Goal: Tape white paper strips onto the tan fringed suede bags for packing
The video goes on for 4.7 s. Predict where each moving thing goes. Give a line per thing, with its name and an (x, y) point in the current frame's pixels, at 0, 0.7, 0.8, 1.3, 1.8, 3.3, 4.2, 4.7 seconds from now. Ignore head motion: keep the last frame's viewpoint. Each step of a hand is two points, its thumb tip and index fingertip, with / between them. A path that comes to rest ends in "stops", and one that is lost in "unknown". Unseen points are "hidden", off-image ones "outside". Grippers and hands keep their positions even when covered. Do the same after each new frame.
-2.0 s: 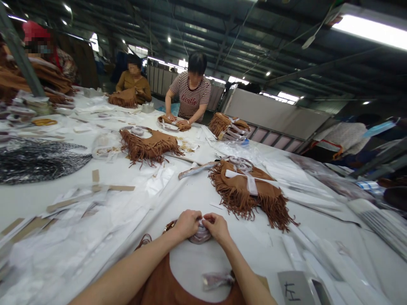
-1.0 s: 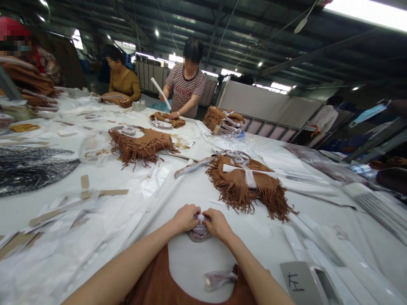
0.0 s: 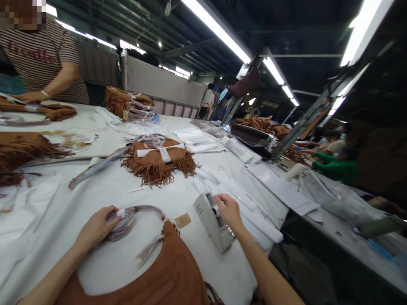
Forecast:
piece of clear tape: hidden (232, 233) (232, 234) (233, 245) (190, 225) (127, 205) hidden hidden
left hand: (120, 216)/(119, 214) (120, 215)/(118, 214) (120, 216)/(117, 214) (119, 215)/(118, 213) (119, 212)/(119, 209) (118, 211)/(125, 207) (120, 207)/(121, 204) (121, 209)/(122, 207)
right hand: (213, 196)/(210, 199) (233, 228)/(233, 233) (236, 232)/(236, 237) (239, 244)/(239, 252) (190, 227)/(190, 230) (130, 209)/(132, 202) (123, 207)/(126, 203) (131, 204)/(135, 205)

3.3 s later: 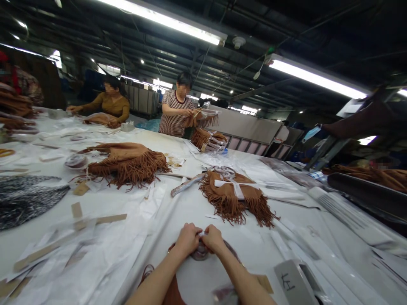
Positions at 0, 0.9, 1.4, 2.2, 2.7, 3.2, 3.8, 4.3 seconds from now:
tan fringed suede bag: (173, 295) (173, 295) (173, 295) (173, 295) (173, 295) (173, 295) outside outside
coiled plastic-wrapped strap: (200, 248) (197, 248) (200, 250) (194, 236) (193, 238) (199, 264) stops
left hand: (198, 236)/(202, 235) (200, 233)/(199, 230) (199, 235)/(199, 234) (194, 224)/(198, 222) (198, 231)/(198, 222) (182, 284)/(178, 257) outside outside
right hand: (203, 239)/(205, 232) (201, 235)/(202, 231) (207, 235)/(208, 237) (232, 230)/(230, 228) (276, 298)/(272, 294) outside outside outside

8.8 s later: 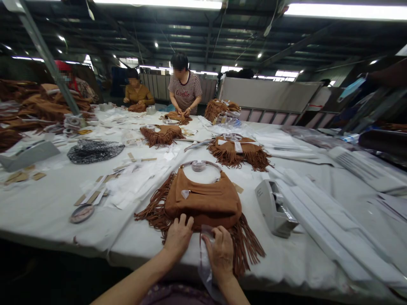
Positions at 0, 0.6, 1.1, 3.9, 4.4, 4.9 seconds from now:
white paper strip: (205, 254) (206, 262) (206, 258) (195, 256) stops
left hand: (188, 227)/(191, 218) (200, 234)/(194, 224) (189, 223)/(195, 221) (198, 183)/(196, 183) (198, 174)/(198, 175) (199, 173)/(200, 172)
right hand: (207, 235)/(210, 232) (210, 255)/(206, 247) (209, 256)/(204, 244) (201, 260)/(200, 242) (204, 274)/(202, 252) unknown

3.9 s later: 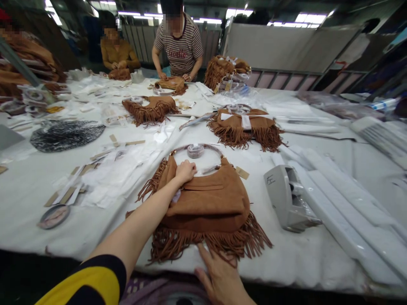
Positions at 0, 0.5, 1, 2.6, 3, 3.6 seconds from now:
left hand: (196, 170)/(194, 170) (196, 160)/(196, 160) (197, 158)/(198, 156) unknown
right hand: (199, 265)/(198, 244) (203, 279)/(200, 256) unknown

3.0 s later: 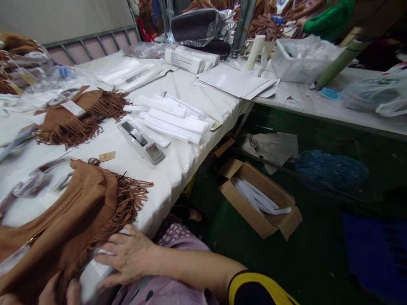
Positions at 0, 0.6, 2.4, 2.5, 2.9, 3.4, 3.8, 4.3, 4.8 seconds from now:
tan fringed suede bag: hidden hidden (51, 231) (62, 222) (71, 217) (70, 218) (30, 225) (56, 221) (47, 219)
right hand: (102, 285)/(99, 257) (99, 287)/(93, 259) (95, 174)/(111, 179) (98, 169)/(114, 180) (97, 169)/(111, 176) (106, 168)/(119, 171) (74, 210)/(68, 195) (71, 198)/(81, 198) (77, 226)/(73, 200)

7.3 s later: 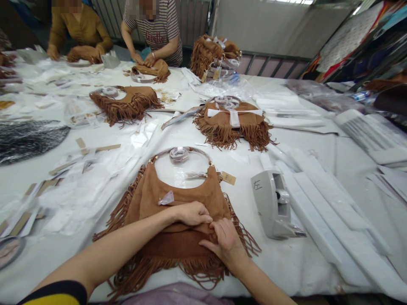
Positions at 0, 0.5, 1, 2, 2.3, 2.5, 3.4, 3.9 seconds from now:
tan fringed suede bag: (179, 216) (179, 219) (176, 221) (176, 224) (177, 226) (175, 229) (180, 227) (178, 226)
left hand: (212, 220)/(201, 224) (197, 231)/(195, 226) (173, 211)/(172, 200) (157, 267)/(173, 250) (166, 258)/(166, 259) (155, 255)/(155, 257) (126, 260)/(131, 243) (117, 257)/(119, 259)
right hand: (202, 240)/(211, 230) (209, 250)/(207, 246) (204, 243)/(205, 242) (202, 270)/(188, 245) (198, 252)/(195, 255) (201, 251)/(200, 254) (209, 251)/(206, 247) (212, 252)/(209, 246)

